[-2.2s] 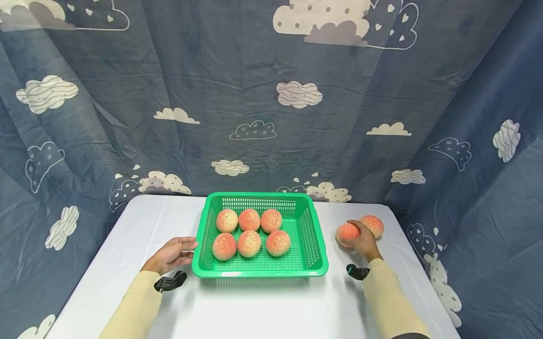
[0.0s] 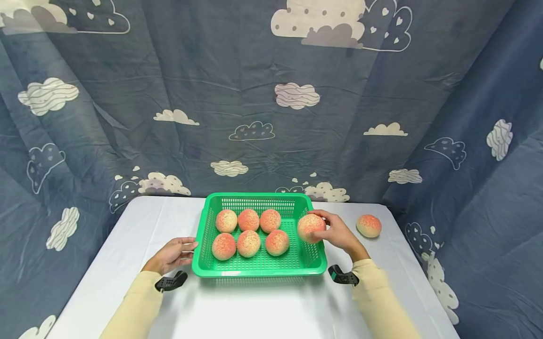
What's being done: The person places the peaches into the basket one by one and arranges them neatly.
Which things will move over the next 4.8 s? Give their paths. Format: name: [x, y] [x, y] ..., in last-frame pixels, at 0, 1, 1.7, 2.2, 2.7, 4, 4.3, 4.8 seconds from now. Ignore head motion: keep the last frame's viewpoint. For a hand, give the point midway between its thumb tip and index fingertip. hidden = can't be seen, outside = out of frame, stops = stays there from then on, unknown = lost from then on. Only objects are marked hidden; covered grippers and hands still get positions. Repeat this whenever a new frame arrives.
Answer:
pink and yellow peach: [311, 228] [264, 244] [242, 253] [237, 254] [237, 256] [240, 258] stops
right hand: [316, 223] [268, 240] [245, 248] [240, 249] [240, 253] [242, 255] [245, 254] [256, 248]

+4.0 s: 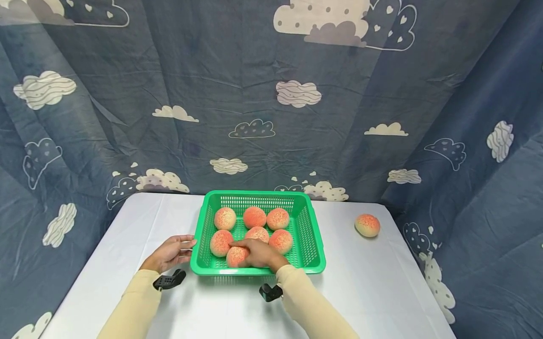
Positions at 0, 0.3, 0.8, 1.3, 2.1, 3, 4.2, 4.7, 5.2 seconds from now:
pink and yellow peach: [367, 225] [367, 225] [367, 225] [367, 225] [367, 225] [367, 225] [363, 226] [361, 225] [355, 226]
right hand: [241, 253] [244, 253] [256, 247] [277, 235] [321, 213] [373, 211] [369, 223] [368, 222] [361, 219]

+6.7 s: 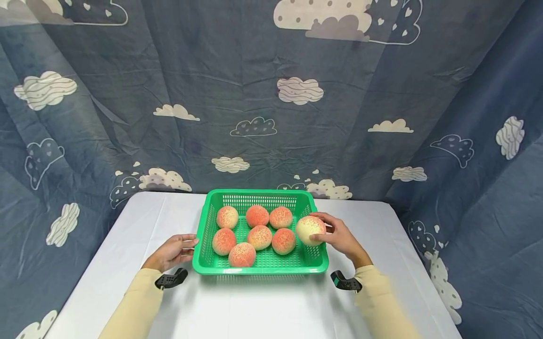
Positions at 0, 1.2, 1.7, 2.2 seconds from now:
pink and yellow peach: [311, 231] [272, 254] stops
right hand: [317, 224] [277, 249] [279, 252] [286, 249]

